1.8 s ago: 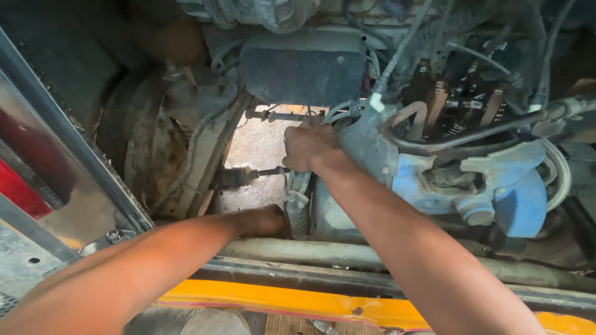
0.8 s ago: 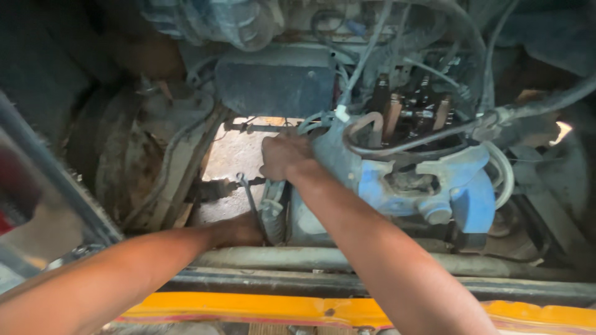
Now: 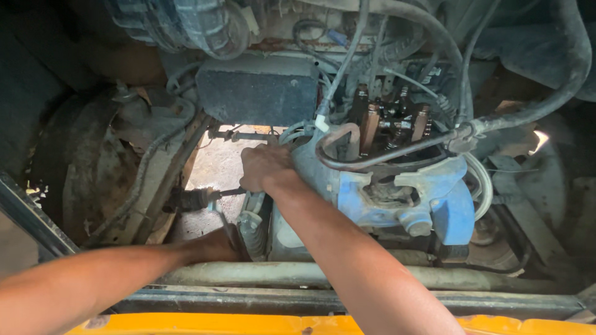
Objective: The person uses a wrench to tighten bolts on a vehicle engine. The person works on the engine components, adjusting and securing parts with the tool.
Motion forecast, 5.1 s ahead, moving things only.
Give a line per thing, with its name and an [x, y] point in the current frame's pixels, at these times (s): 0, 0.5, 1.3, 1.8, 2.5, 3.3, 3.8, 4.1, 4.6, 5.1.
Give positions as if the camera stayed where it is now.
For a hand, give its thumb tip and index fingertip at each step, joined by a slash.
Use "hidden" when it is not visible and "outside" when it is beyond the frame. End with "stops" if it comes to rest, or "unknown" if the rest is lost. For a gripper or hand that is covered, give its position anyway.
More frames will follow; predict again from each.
silver ring wrench: [228, 228] [242, 212] [241, 210] [233, 231] [231, 224] [242, 216] [248, 212] [239, 211] [233, 220] [240, 214]
left hand: [253, 261]/[260, 249] [247, 266]/[247, 263] [258, 264]/[258, 252] [248, 265]/[248, 260] [248, 261]/[256, 257] [254, 258]/[253, 263] [249, 256]/[247, 258] [249, 256]/[247, 253] [252, 260]/[253, 251] [254, 259]/[252, 256]

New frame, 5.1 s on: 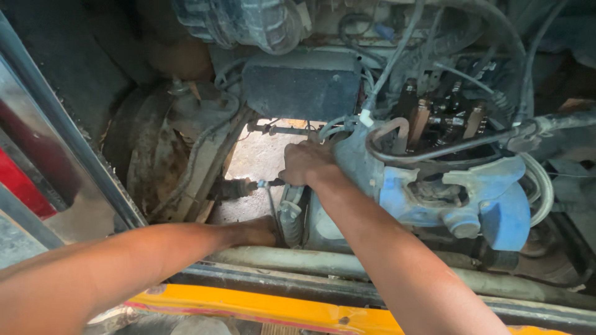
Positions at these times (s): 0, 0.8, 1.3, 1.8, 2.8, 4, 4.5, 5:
silver ring wrench: [272, 207] [272, 201] [272, 198] [271, 196] [268, 190] [267, 225] [272, 225] [281, 209]
left hand: [284, 251]/[282, 248] [286, 247]/[287, 250] [276, 247]/[275, 246] [282, 251]/[281, 251] [280, 225]/[277, 210] [275, 250]/[283, 239] [277, 250]/[285, 240] [281, 250]/[288, 241]
right hand: [283, 177]/[294, 165] [283, 177]/[294, 163] [281, 176]/[292, 160] [283, 175]/[291, 163] [264, 192]/[269, 185] [247, 238]/[260, 232] [247, 236]/[271, 221] [268, 173]/[271, 172]

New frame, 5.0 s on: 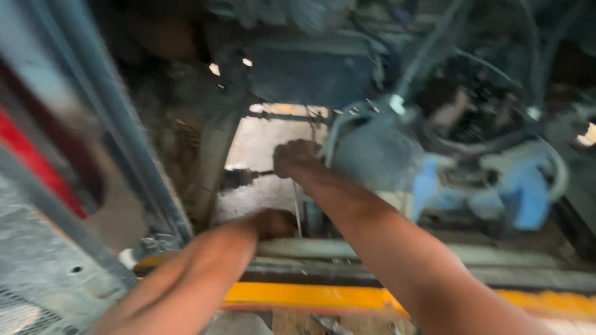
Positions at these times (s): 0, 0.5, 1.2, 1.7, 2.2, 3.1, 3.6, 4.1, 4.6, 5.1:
silver ring wrench: [296, 200] [300, 196] [293, 200] [295, 200] [296, 189] [299, 198] [292, 195] [299, 197] [297, 193] [294, 186]
left hand: [296, 242]/[300, 232] [296, 242]/[299, 233] [297, 244]/[299, 236] [297, 245]/[300, 239] [300, 242]/[300, 238] [298, 239]/[293, 234] [281, 239]/[297, 234] [295, 243]/[297, 238] [298, 243]/[296, 238] [298, 237]/[296, 238]
right hand: [286, 164]/[286, 163] [293, 185]/[302, 178] [288, 204]/[295, 190] [283, 167]/[285, 165] [284, 166]/[308, 165] [282, 197]/[300, 182] [284, 159]/[286, 157] [283, 196]/[302, 181] [282, 168]/[293, 159] [284, 160]/[291, 146]

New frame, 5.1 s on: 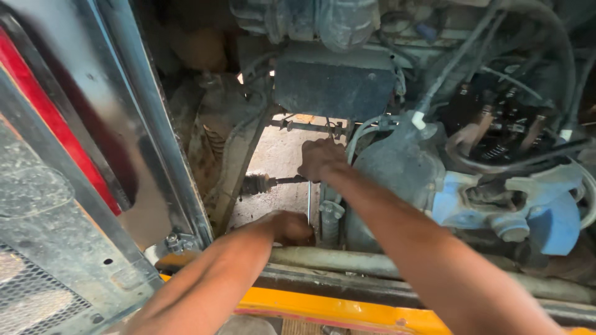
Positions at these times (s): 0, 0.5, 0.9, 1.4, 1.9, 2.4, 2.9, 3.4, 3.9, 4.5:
silver ring wrench: [309, 196] [312, 211] [312, 204] [304, 199] [314, 204] [309, 203] [303, 189] [349, 136] [340, 150] [337, 157]
left hand: [312, 246]/[310, 247] [309, 248]/[308, 246] [311, 249]/[311, 247] [310, 248]/[312, 248] [309, 251]/[307, 248] [312, 251]/[311, 251] [314, 250]/[312, 250] [310, 251]/[310, 254] [306, 257]/[305, 259] [310, 256]/[310, 262]
right hand: [301, 170]/[308, 157] [305, 231]/[319, 209] [299, 181]/[314, 172] [296, 170]/[304, 163] [309, 216]/[328, 203] [298, 177]/[306, 164] [299, 159]/[304, 157] [345, 137]/[356, 133] [347, 157]/[350, 148] [345, 159]/[348, 148]

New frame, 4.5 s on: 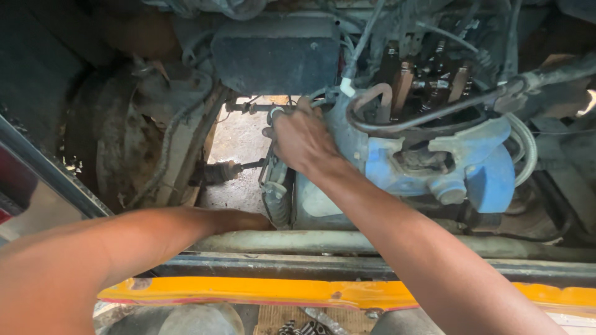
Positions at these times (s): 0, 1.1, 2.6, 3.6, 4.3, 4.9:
silver ring wrench: [272, 140] [271, 139] [270, 101] [282, 101] [291, 106] [286, 112]
left hand: [275, 240]/[278, 246] [276, 240]/[272, 244] [272, 120]/[296, 143] [278, 121]/[297, 145] [282, 127]/[288, 132] [283, 126]/[293, 132]
right hand: [280, 142]/[284, 129] [278, 147]/[283, 136] [274, 96]/[282, 93] [287, 93]/[296, 94] [295, 96]/[299, 98] [285, 117]/[292, 112]

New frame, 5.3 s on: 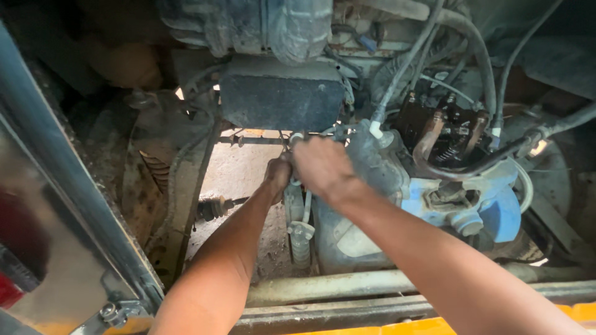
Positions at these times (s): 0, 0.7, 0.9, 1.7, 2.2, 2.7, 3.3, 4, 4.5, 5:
silver ring wrench: [292, 152] [293, 152] [288, 143] [294, 139] [294, 162] [295, 142] [294, 141] [295, 155] [298, 157] [297, 144]
left hand: [291, 155]/[302, 163] [288, 152]/[299, 162] [284, 150]/[297, 156] [285, 153]/[292, 161] [288, 144]/[297, 162] [290, 140]/[299, 153] [288, 143]/[297, 157] [289, 143]/[301, 157] [291, 152]/[304, 159] [292, 146]/[302, 156]
right hand: [306, 160]/[310, 160] [300, 156]/[305, 152] [294, 138]/[300, 132] [297, 103]/[305, 99] [302, 176]/[313, 166] [283, 96]/[294, 100] [293, 148]/[308, 145] [302, 165]/[311, 154] [302, 170]/[311, 156] [292, 112]/[300, 105]

